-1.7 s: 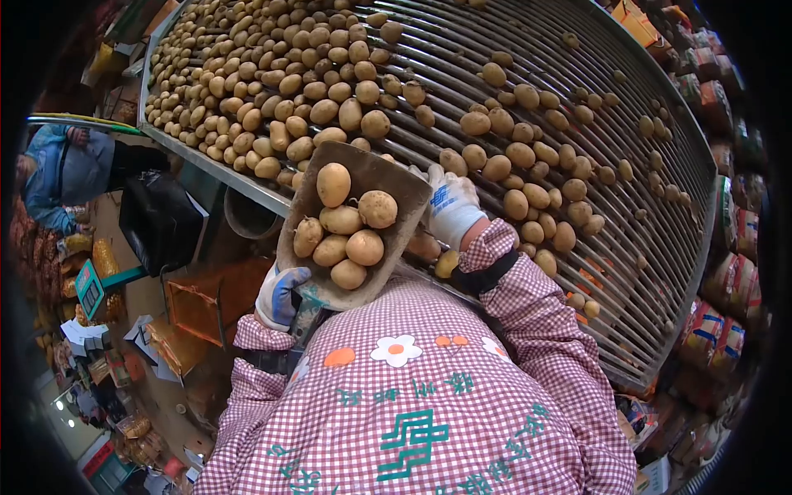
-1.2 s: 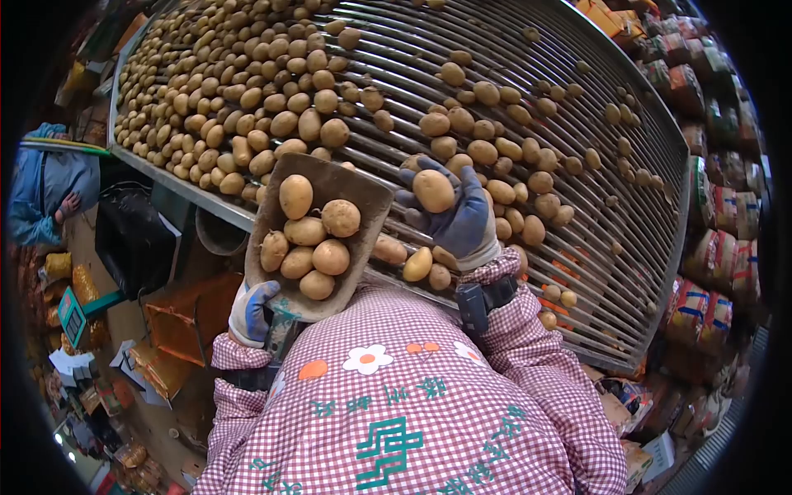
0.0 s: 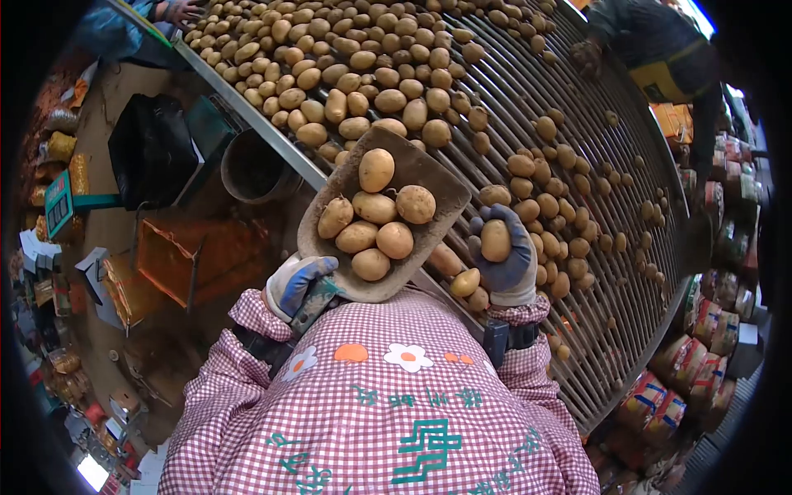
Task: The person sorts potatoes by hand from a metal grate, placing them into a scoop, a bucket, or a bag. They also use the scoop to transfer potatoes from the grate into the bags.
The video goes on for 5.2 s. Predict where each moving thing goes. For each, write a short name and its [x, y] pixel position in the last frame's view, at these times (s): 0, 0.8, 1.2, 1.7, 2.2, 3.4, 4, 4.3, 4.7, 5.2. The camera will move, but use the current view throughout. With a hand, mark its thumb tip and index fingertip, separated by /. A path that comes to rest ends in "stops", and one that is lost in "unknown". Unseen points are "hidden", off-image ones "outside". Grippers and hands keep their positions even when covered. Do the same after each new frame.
metal scoop with teal handle: [381, 220] [203, 239] [182, 251] [187, 216] [177, 205] [194, 210] [211, 215] [209, 208] [180, 221] [130, 287]
bunch of six potatoes: [375, 208] [197, 238] [176, 250] [184, 218] [174, 208] [190, 207] [207, 213] [205, 207] [178, 225] [128, 289]
oval yellow potato: [495, 240] [260, 184] [100, 194] hidden hidden hidden hidden hidden hidden hidden
round tan potato: [370, 265] [219, 263] [198, 265] [204, 243] [186, 233] [203, 188] [246, 175] [237, 174] [185, 228] hidden
left hand: [329, 261]/[345, 250] [199, 287]/[207, 270] [191, 287]/[196, 282] [191, 264]/[197, 249] [187, 251]/[195, 239] [194, 248]/[205, 238] [214, 255]/[222, 245] [209, 250]/[218, 239] [191, 268]/[197, 261] [139, 306]/[146, 296]
right hand: [505, 223]/[491, 212] [253, 167]/[248, 167] [142, 191]/[138, 182] [192, 233]/[185, 211] [196, 246]/[188, 218] [210, 156]/[188, 179] [248, 147]/[219, 169] [238, 149]/[213, 171] [158, 215]/[158, 202] [291, 111]/[289, 82]

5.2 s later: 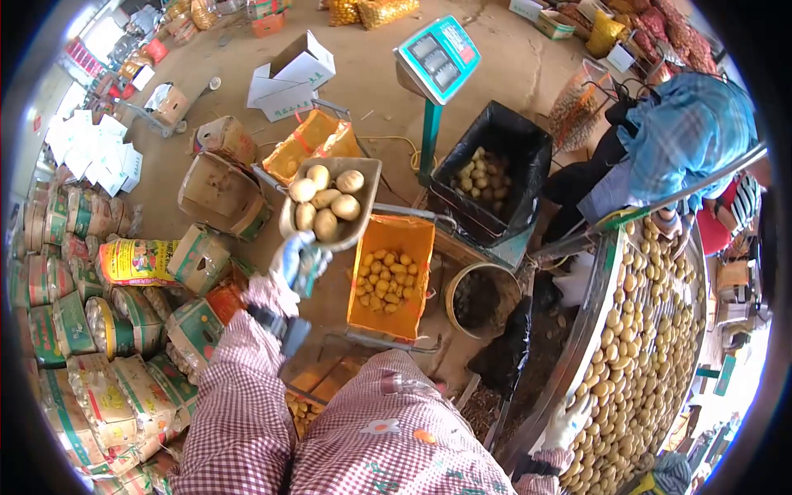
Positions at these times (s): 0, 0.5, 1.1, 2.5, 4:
metal scoop with teal handle: [329, 202] [305, 167] [303, 170] [502, 320] [537, 446]
bunch of six potatoes: [325, 198] [301, 153] [290, 161] hidden hidden
left hand: [309, 231]/[325, 238] [287, 175]/[302, 176] [280, 167]/[294, 175] [468, 335]/[467, 328] [527, 469]/[528, 455]
right hand: [566, 400]/[589, 392] [553, 408]/[577, 403] [553, 409]/[576, 405] [541, 438]/[564, 435] outside

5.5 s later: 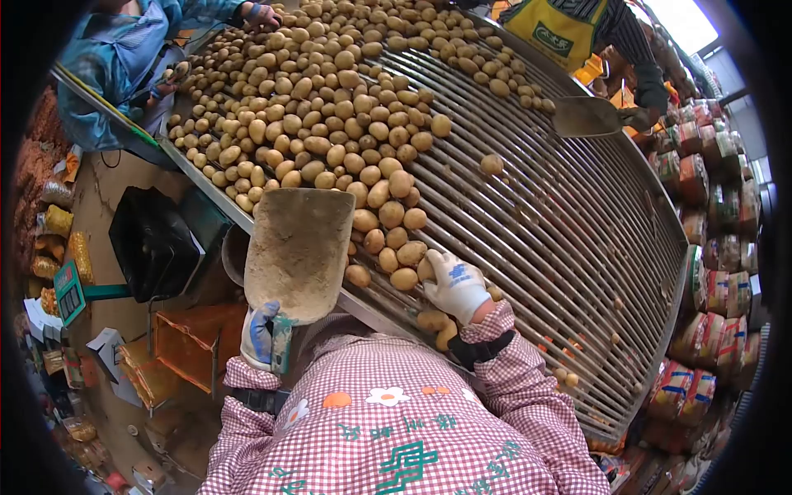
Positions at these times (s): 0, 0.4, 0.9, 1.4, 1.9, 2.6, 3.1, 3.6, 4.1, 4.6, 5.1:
metal scoop with teal handle: [297, 256] [287, 200] stops
oblong yellow potato: hidden [427, 300] [321, 294] [240, 358] [184, 383] [195, 405] [183, 383] [131, 311] [133, 334] [150, 387] hidden
plump tan potato: [428, 269] [404, 257] [334, 252] [241, 310] [169, 351] [176, 385] [164, 359] [109, 286] hidden hidden hidden
left hand: [272, 304]/[274, 283] [265, 249]/[241, 227] [281, 270]/[325, 258] [229, 323]/[249, 285] [174, 365]/[163, 337] [172, 393]/[172, 380] [157, 366]/[165, 355] [110, 305]/[119, 291] [130, 343]/[124, 320] [139, 391]/[142, 386] [127, 374]/[131, 365]
right hand: [427, 282]/[433, 258] [418, 270]/[409, 239] [340, 281]/[345, 228] [259, 323]/[248, 269] [335, 276]/[344, 249] [340, 276]/[340, 249] [327, 276]/[336, 251] [327, 274]/[338, 251] [338, 276]/[340, 251] [356, 268]/[354, 244] [325, 278]/[330, 254]

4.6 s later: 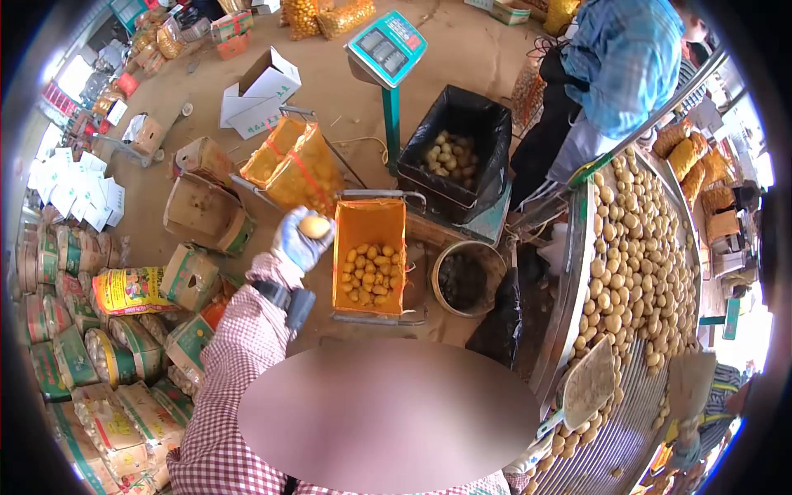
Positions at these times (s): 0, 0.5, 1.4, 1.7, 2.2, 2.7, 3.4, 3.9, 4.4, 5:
metal scoop with teal handle: [588, 384] [588, 384] [588, 385] [586, 382] [595, 383] [633, 354] outside outside outside outside
left hand: [299, 206]/[308, 210] [321, 185]/[332, 186] [556, 421]/[547, 425] [556, 420]/[553, 423] [574, 409]/[568, 410] [609, 381]/[599, 385] [569, 481]/[573, 474] unknown

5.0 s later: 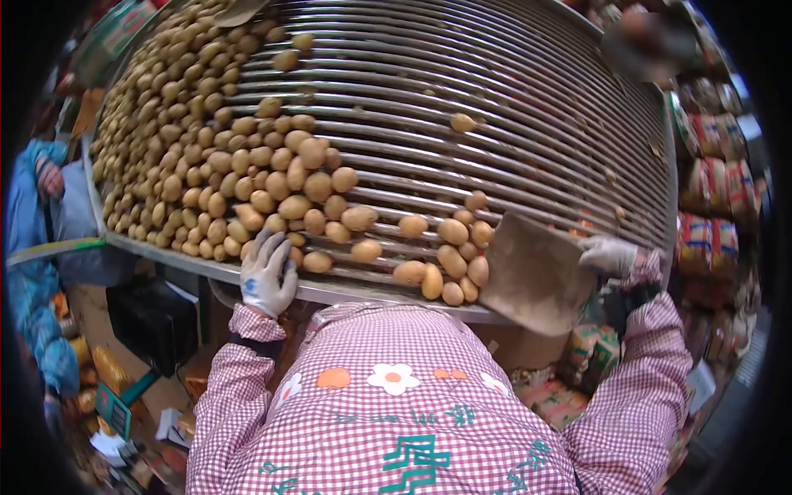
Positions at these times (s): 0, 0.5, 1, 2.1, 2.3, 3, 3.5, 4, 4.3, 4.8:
metal scoop with teal handle: [538, 272] [442, 274] [279, 237] [130, 116] [103, 111] [513, 183] [309, 92] [296, 119] [453, 201] [421, 242]
left hand: [288, 264]/[287, 243] [299, 277]/[282, 235] [225, 247]/[219, 206] [149, 221]/[135, 202] [150, 220]/[136, 200] [164, 197]/[152, 169] [182, 199]/[176, 169] [188, 238]/[181, 208] [261, 268]/[272, 234] [253, 226]/[253, 212]
right hand: [589, 270]/[578, 267] [484, 271]/[477, 257] [310, 241]/[314, 211] [136, 132]/[144, 111] [124, 108]/[124, 81] [523, 228]/[566, 209] [337, 153]/[349, 99] [358, 154]/[381, 101] [488, 239]/[501, 215] [475, 251]/[475, 225]

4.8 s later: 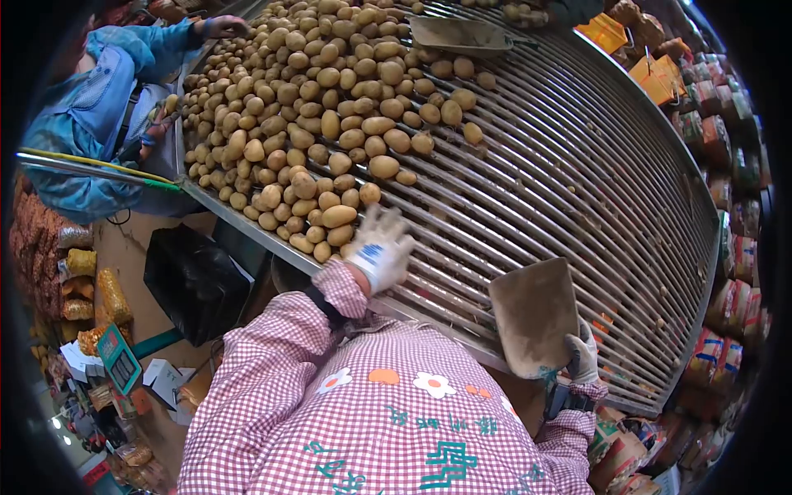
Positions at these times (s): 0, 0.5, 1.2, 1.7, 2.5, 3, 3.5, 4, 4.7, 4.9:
metal scoop with teal handle: [536, 317] [547, 289] [547, 289] [547, 289] [547, 289] [547, 289] [547, 289] [547, 289] hidden hidden
oval pale potato: hidden hidden hidden hidden hidden [287, 21] [279, 55] [270, 111] [229, 281] [214, 305]
round pale potato: hidden hidden hidden hidden hidden hidden [317, 27] [273, 79] [215, 255] [199, 289]
left hand: [403, 257]/[405, 243] [331, 126]/[329, 95] [332, 53]/[342, 27] [322, 73]/[336, 48] [276, 75]/[277, 55] [291, 25]/[291, 25] [317, 33]/[318, 22] [252, 78]/[285, 60] [198, 259]/[218, 241] [186, 295]/[199, 279]
right hand: [572, 335]/[573, 313] [528, 211]/[538, 193] [498, 188]/[523, 180] [498, 187]/[523, 179] [500, 187]/[523, 178] [501, 190]/[523, 178] [498, 190]/[523, 179] [498, 186]/[522, 177] [497, 180]/[522, 175] [499, 180]/[523, 176]

